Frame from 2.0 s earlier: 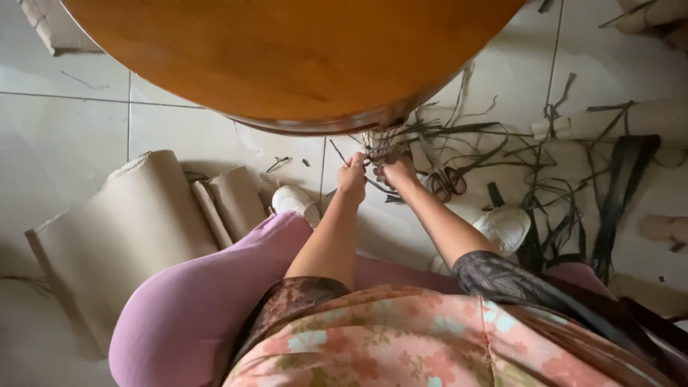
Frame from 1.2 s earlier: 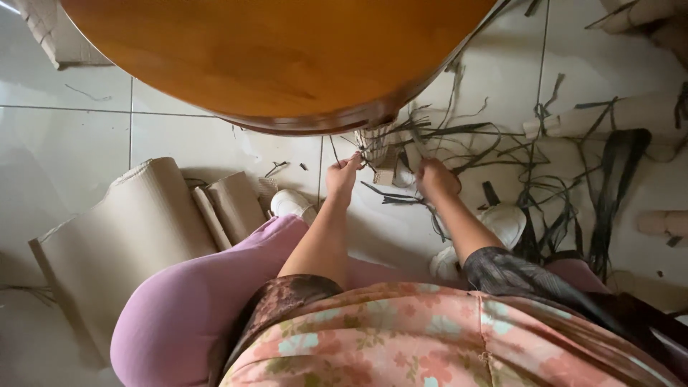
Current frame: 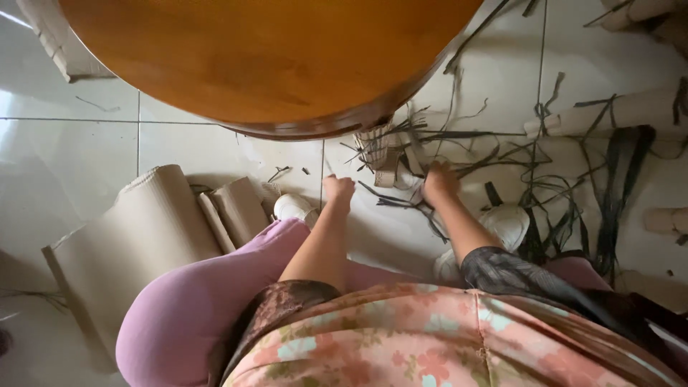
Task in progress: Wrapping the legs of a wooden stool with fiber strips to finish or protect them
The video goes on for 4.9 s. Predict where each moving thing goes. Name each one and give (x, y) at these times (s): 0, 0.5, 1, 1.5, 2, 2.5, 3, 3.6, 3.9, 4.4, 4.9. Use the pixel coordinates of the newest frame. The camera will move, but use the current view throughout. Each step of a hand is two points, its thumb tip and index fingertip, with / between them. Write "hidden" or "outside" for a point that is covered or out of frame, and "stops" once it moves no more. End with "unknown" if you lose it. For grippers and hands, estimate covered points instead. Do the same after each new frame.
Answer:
round-seat wooden chair: (279, 52) (279, 52) (279, 52) (279, 52) outside outside outside outside outside outside outside
thin black fiber strand: (333, 175) (329, 168) (296, 147) hidden hidden hidden hidden hidden hidden hidden hidden
left hand: (346, 175)/(338, 176) (276, 145)/(293, 131) (258, 116)/(275, 102) (299, 109)/(294, 102) (259, 102)/(301, 91) (215, 88)/(282, 83) (176, 54)/(250, 60) (172, 57)/(215, 62) (171, 64)/(205, 66) (171, 89)/(206, 89) (158, 80)/(189, 82)
right hand: (432, 176)/(435, 171) (388, 195)/(392, 183) (305, 159)/(298, 149) (415, 162)/(428, 170) (448, 10)/(414, 20) (463, 9)/(428, 10) outside/(437, 1) (440, 23)/(404, 26) (419, 33)/(391, 30) (394, 69)/(366, 55) (394, 85)/(370, 69)

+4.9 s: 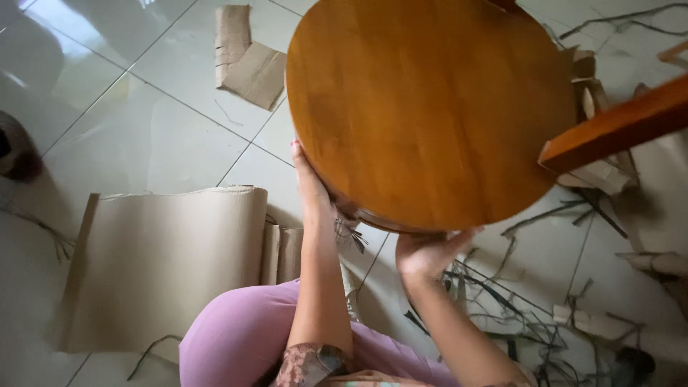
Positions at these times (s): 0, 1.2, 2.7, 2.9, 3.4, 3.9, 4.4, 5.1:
round-seat wooden chair: (432, 110) (385, 96) (403, 85) (403, 86) (404, 90) (400, 91) (395, 85) (408, 94)
left hand: (295, 146)/(305, 146) (366, 221)/(391, 188) (306, 170)/(344, 151) (303, 169)/(345, 149) (302, 164)/(346, 148) (304, 169)/(343, 154) (316, 190)/(336, 165) (321, 180)/(344, 159)
right hand: (473, 234)/(455, 209) (491, 173)/(471, 158) (457, 191)/(446, 172) (453, 197)/(442, 177) (435, 199)/(438, 187) (434, 199)/(437, 191) (513, 177)/(473, 168) (539, 159)/(481, 153)

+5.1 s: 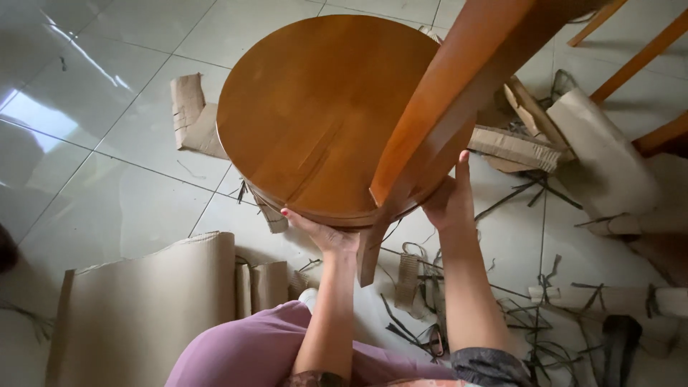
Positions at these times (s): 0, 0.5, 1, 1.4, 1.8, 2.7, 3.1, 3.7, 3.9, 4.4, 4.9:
round-seat wooden chair: (344, 118) (350, 116) (344, 117) (322, 112) (323, 132) stops
wide black fiber strip: hidden hidden hidden hidden hidden (441, 244) (445, 236) (447, 224) (449, 224) (453, 235) (450, 238)
left hand: (275, 208)/(301, 185) (268, 200)/(300, 179) (281, 212)/(303, 191) (322, 207)/(313, 213) (448, 336)/(449, 325) (448, 353)/(436, 332) (458, 269)/(445, 249) (422, 218)/(428, 207) (437, 221)/(435, 203) (441, 229)/(434, 217) (438, 232)/(435, 223)
right hand: (471, 153)/(426, 157) (470, 159)/(428, 153) (432, 189)/(412, 189) (451, 327)/(453, 330) (491, 318)/(493, 321) (435, 249)/(438, 250) (461, 258)/(456, 251) (462, 286)/(461, 284) (438, 299)/(442, 295) (431, 299)/(435, 302) (490, 249)/(480, 245)

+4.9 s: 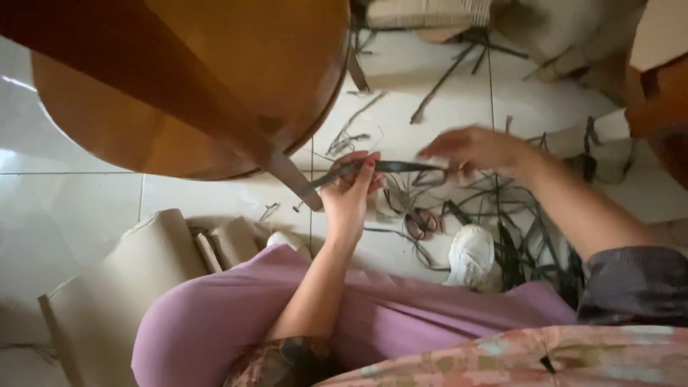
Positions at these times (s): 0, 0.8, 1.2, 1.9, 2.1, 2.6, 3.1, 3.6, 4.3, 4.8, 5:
wide black fiber strip: (385, 166) (373, 177) (384, 178) (391, 186) (394, 183) (399, 182) (402, 182) (399, 189) (407, 190) (382, 195) (343, 197)
left hand: (368, 163)/(364, 154) (390, 186)/(385, 200) (389, 186)/(390, 185) (385, 177)/(389, 179) (387, 183)/(388, 173) (392, 190)/(394, 175) (396, 195)/(398, 181) (401, 197)/(401, 198) (404, 188)/(396, 181) (368, 174)/(372, 171) (337, 178)/(342, 173)
right hand: (437, 161)/(429, 159) (404, 200)/(405, 193) (410, 194)/(409, 194) (423, 212)/(418, 206) (421, 209)/(416, 205) (416, 206)/(415, 204) (421, 209)/(421, 209) (422, 221)/(416, 218) (423, 203)/(416, 200) (398, 217)/(393, 208) (369, 206)/(359, 177)

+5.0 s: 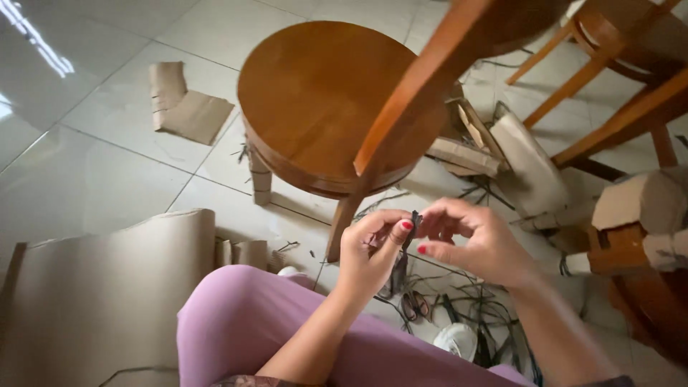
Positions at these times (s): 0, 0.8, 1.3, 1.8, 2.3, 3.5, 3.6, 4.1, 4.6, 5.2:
wide black fiber strip: (409, 239) (392, 236) (393, 238) stops
left hand: (410, 223)/(414, 221) (392, 223)/(400, 232) (390, 226)/(399, 233) (385, 227)/(393, 231) (399, 231)/(396, 226) (388, 224)/(372, 199) (386, 222)/(382, 214) (394, 226)/(380, 210) (385, 226)/(381, 224) (391, 232)/(396, 236)
right hand: (420, 253)/(418, 230) (398, 240)/(402, 226) (390, 239)/(399, 228) (393, 238)/(405, 237) (399, 230)/(407, 234) (409, 226)/(411, 226) (411, 226)/(411, 227) (410, 227)/(412, 228) (407, 225)/(410, 216) (407, 224)/(406, 225)

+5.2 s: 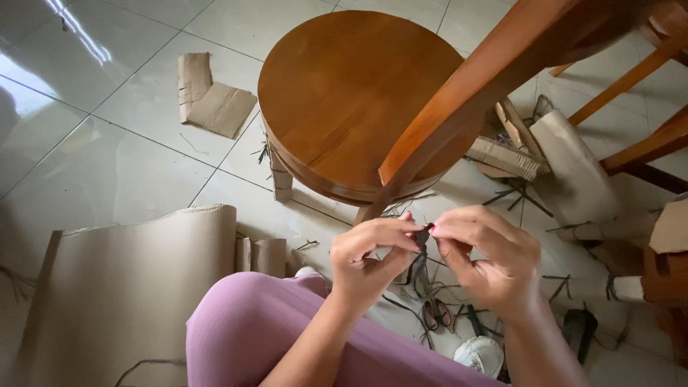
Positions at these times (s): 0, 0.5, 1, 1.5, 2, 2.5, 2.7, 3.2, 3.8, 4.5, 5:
wide black fiber strip: (420, 245) (425, 241) (423, 243) (416, 235) (412, 230) (419, 233) (416, 238) (422, 234) stops
left hand: (414, 237)/(420, 242) (412, 233)/(395, 225) (408, 230)/(391, 216) (401, 224)/(385, 210) (418, 232)/(386, 201) (409, 230)/(389, 200) (409, 228)/(389, 201) (415, 230)/(399, 208) (419, 238)/(403, 202) (419, 241)/(403, 206) (417, 240)/(400, 207)
right hand: (433, 229)/(432, 231) (436, 223)/(430, 228) (424, 228)/(429, 220) (419, 220)/(422, 217) (409, 223)/(415, 222) (412, 229)/(423, 222) (420, 231)/(429, 231) (426, 229)/(438, 230) (440, 233)/(446, 227) (445, 234)/(438, 229) (442, 233)/(431, 225)

